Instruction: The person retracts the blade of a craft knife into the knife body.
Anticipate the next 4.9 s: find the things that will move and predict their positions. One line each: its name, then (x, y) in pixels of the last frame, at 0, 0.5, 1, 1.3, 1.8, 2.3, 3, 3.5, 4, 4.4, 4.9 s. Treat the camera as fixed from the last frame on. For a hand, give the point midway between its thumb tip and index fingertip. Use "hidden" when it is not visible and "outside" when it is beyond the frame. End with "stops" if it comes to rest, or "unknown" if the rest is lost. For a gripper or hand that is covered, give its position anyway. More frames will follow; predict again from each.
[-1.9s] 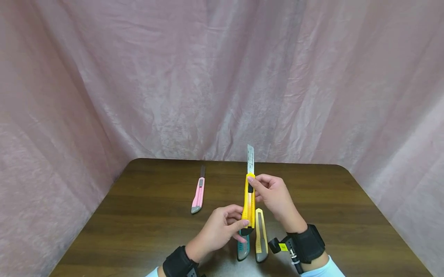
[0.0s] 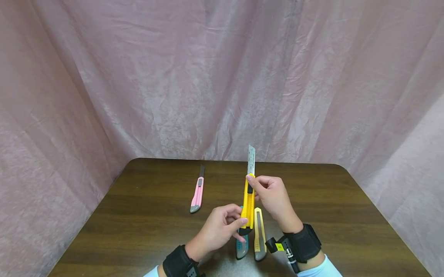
bright yellow craft knife with black end: (248, 202) (248, 202) (247, 202) (247, 202) (247, 202) (246, 202) (244, 199) (244, 199) stops
left hand: (247, 218) (247, 219) (246, 217) (246, 218) (246, 217) (244, 217) (243, 214) (242, 213) stops
right hand: (245, 183) (245, 183) (244, 185) (245, 186) (244, 187) (241, 186) (240, 188) (240, 189) (238, 189) stops

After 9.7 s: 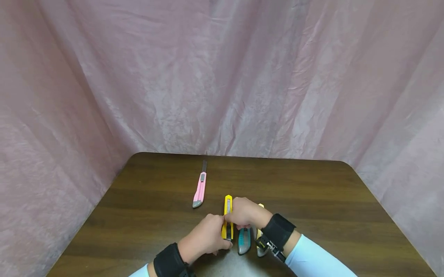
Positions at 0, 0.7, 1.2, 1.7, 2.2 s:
left hand: (228, 237) (225, 246) (225, 246) (197, 196) (203, 197)
right hand: (227, 220) (229, 225) (227, 222) (231, 202) (233, 196)

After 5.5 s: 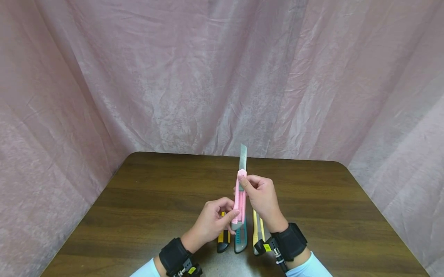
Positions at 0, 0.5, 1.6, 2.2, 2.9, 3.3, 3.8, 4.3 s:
left hand: (237, 211) (237, 211) (236, 209) (235, 209) (234, 207) (234, 206) stops

